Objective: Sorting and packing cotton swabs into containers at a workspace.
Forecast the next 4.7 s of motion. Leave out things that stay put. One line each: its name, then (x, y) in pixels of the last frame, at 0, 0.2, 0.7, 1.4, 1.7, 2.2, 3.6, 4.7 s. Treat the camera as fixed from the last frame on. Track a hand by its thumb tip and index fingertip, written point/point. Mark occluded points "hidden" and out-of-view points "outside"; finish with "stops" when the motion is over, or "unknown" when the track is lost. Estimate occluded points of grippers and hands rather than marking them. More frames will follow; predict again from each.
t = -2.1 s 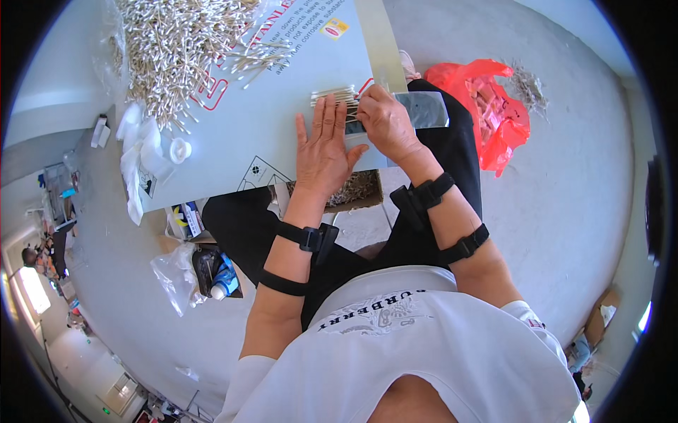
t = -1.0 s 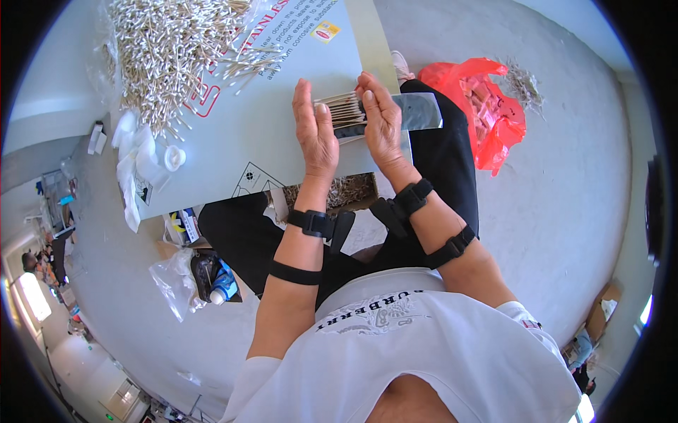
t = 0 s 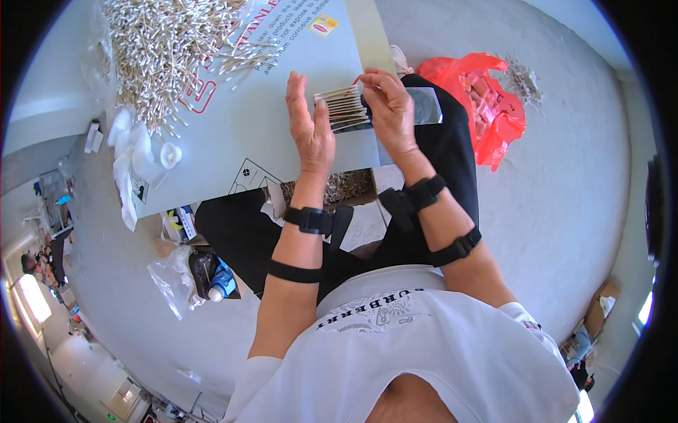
left hand: (321, 99)/(297, 75) (358, 132)/(332, 90) stops
right hand: (368, 85)/(365, 77) (371, 109)/(372, 106) (365, 111)/(367, 109) (363, 105)/(364, 102) (361, 103)/(368, 103) (359, 112)/(363, 109) (356, 178)/(361, 175) (379, 71)/(368, 60)

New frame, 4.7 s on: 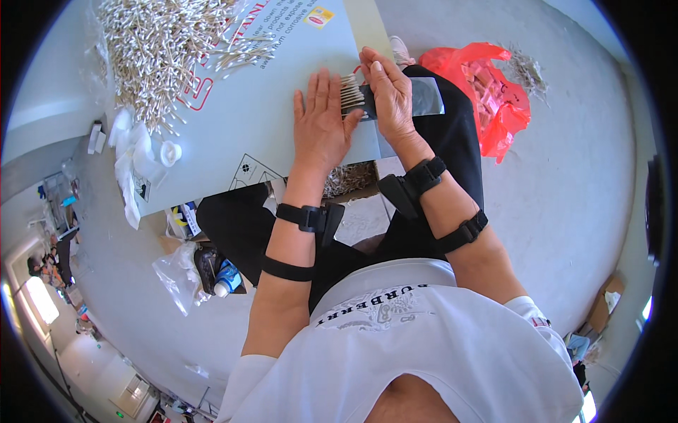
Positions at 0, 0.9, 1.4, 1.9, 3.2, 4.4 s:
clear plastic sleeve: (425, 96) (425, 96) (425, 96) (425, 96) (425, 96) (411, 98)
right hand: (376, 61)/(364, 51) (361, 81)/(359, 77) (358, 80)/(359, 76) (362, 82)/(360, 77) (359, 72)/(352, 60) (391, 92)/(399, 89)

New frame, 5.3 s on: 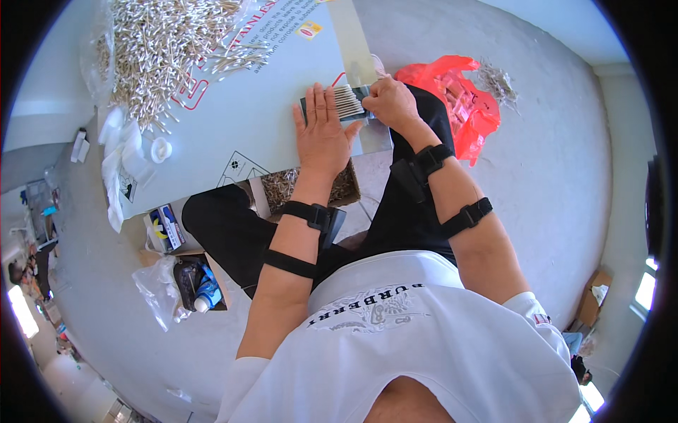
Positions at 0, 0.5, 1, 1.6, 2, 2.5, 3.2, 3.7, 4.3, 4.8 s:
row of cotton swabs: (341, 103) (350, 104) (352, 104) (363, 102) (367, 101) (372, 100) (367, 106) (365, 106) (367, 104) (370, 103)
dark flat packing plate: (350, 104) (314, 106) (314, 106) (314, 106) (319, 110) (319, 108) (335, 110) (334, 112) (301, 107) (301, 109)
clear plastic sleeve: (369, 94) (365, 94) (362, 93) (365, 91) (381, 100) stops
yellow label card: (308, 30) (308, 30) (308, 30) (308, 30) (308, 30) (308, 30) (307, 36) (353, 74) (344, 106) (353, 107)
left hand: (357, 122)/(327, 88) (367, 128)/(339, 92) (368, 129)/(341, 92) (378, 126)/(358, 87) (354, 91)/(332, 68) (359, 89)/(339, 68) (304, 42)/(288, 36) (351, 76)/(343, 70) (343, 108)/(332, 113) (347, 103)/(339, 105)
right hand: (367, 103)/(373, 105) (368, 99)/(374, 99) (366, 96)/(370, 96) (368, 97)/(375, 98) (390, 85)/(383, 91) (379, 88)/(375, 93) (378, 95)/(375, 98) (384, 91)/(381, 98) (376, 93)/(375, 96) (375, 95)/(374, 94)

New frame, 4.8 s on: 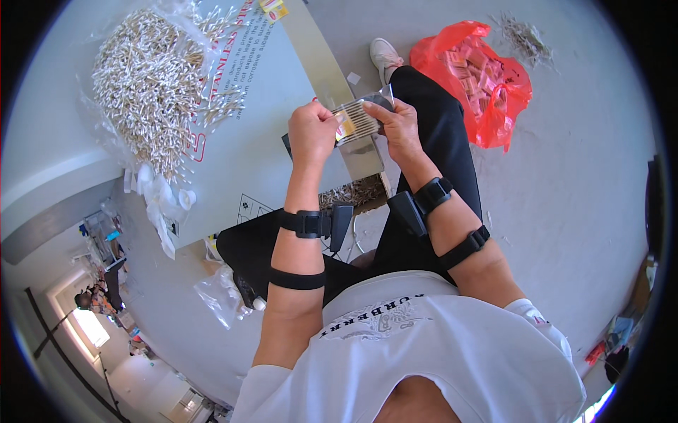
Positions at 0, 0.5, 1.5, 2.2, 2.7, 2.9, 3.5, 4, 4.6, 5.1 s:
row of cotton swabs: (356, 119) (356, 118) (351, 122) (343, 123) (336, 123) stops
dark flat packing plate: (288, 144) (292, 144) (294, 145) (286, 150) (255, 160) stops
clear plastic sleeve: (367, 112) (367, 112) (362, 117) (338, 126) (290, 136) stops
small bunch of cotton swabs: hidden hidden hidden hidden (233, 109) (240, 128) (251, 145) (250, 149) (277, 157) (271, 156)
left hand: (339, 120)/(330, 124) (335, 116)/(333, 115) (362, 141)/(317, 113) (249, 150)/(238, 139) (242, 133)/(234, 128) (233, 143)/(222, 136) (236, 124)/(231, 123) (245, 156)/(240, 153) (276, 160)/(267, 158) (275, 155)/(253, 142)
right hand: (364, 104)/(365, 102) (364, 103)/(365, 104) (366, 99)/(366, 105) (323, 126)/(324, 124) (248, 111)/(243, 104) (253, 118)/(250, 117) (267, 169)/(254, 144) (275, 171)/(271, 163) (248, 101)/(245, 92) (263, 112)/(265, 110)

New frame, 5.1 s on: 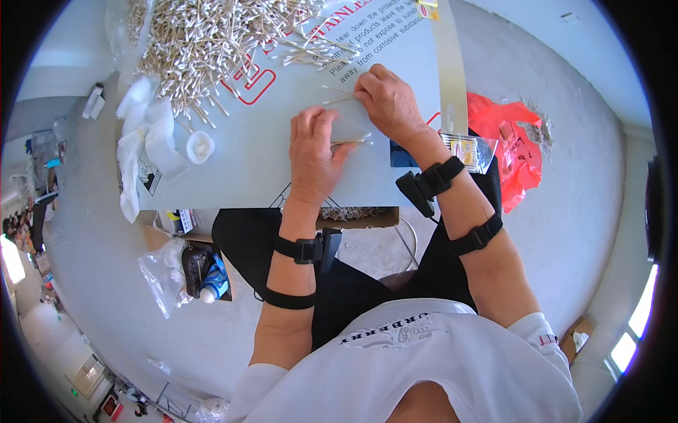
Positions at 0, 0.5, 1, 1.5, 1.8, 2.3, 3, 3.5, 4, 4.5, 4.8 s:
cotton swab: hidden hidden hidden (342, 92) (344, 93) (345, 92) (344, 90) (352, 93) (352, 81) (346, 85) (345, 85)
cotton swab: hidden hidden hidden (313, 83) (313, 83) (315, 89) (306, 101) (370, 216) hidden hidden hidden
cotton swab: hidden hidden hidden hidden hidden hidden (295, 85) (295, 85) (294, 85) (276, 97) (276, 97)
left hand: (356, 143)/(342, 117) (354, 144)/(342, 122) (352, 148)/(342, 130) (351, 147)/(343, 128) (317, 125)/(310, 105) (304, 93)/(301, 89) (295, 106)/(296, 103) (360, 203)/(363, 196) (284, 101)/(287, 96) (333, 147)/(332, 135) (340, 150)/(341, 139)
right hand: (360, 91)/(362, 89) (355, 73)/(354, 60) (352, 74)/(356, 71) (358, 90)/(360, 85) (354, 95)/(357, 86) (359, 94)/(363, 91) (359, 94)/(364, 89) (366, 80)/(368, 80) (367, 81)/(370, 80) (364, 86)/(364, 85) (363, 86)/(365, 83)

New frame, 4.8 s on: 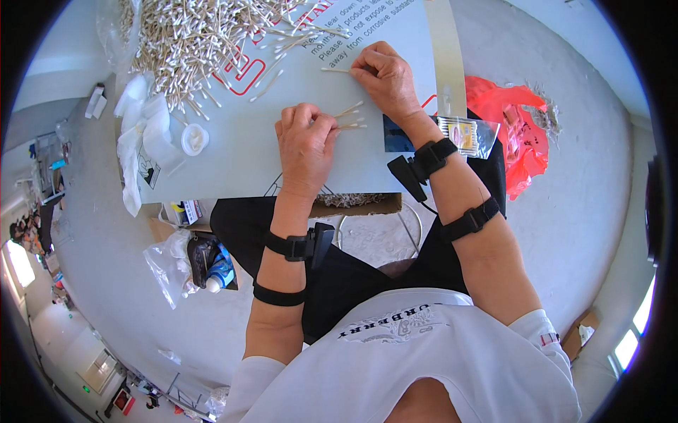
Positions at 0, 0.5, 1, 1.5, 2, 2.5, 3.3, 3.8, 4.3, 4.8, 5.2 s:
small bunch of cotton swabs: (342, 121) (360, 122) (352, 127) stops
cotton swab: (338, 70) (338, 74) (337, 73) (336, 81) (334, 85) (332, 83) (335, 81) (334, 84) stops
few loose cotton swabs: hidden hidden hidden hidden (300, 46) (288, 49) (308, 70) (308, 70) (310, 70) (330, 80) (328, 80)
left hand: (334, 135)/(334, 125) (353, 127)/(349, 125) (270, 98)/(265, 94) (303, 145)/(298, 139) (294, 66)/(290, 59) (275, 64)/(269, 62) (251, 118)/(248, 117) (280, 82)/(274, 80) (299, 77)/(297, 61) (303, 66)/(296, 56) (285, 55)/(281, 52)
right hand: (356, 70)/(359, 67) (354, 77)/(355, 73) (354, 74)/(356, 73) (354, 81)/(355, 79) (352, 86)/(354, 82) (350, 84)/(353, 81) (354, 83)/(355, 79) (353, 85)/(354, 82) (353, 86)/(354, 83) (353, 85)/(353, 74) (355, 85)/(355, 76)

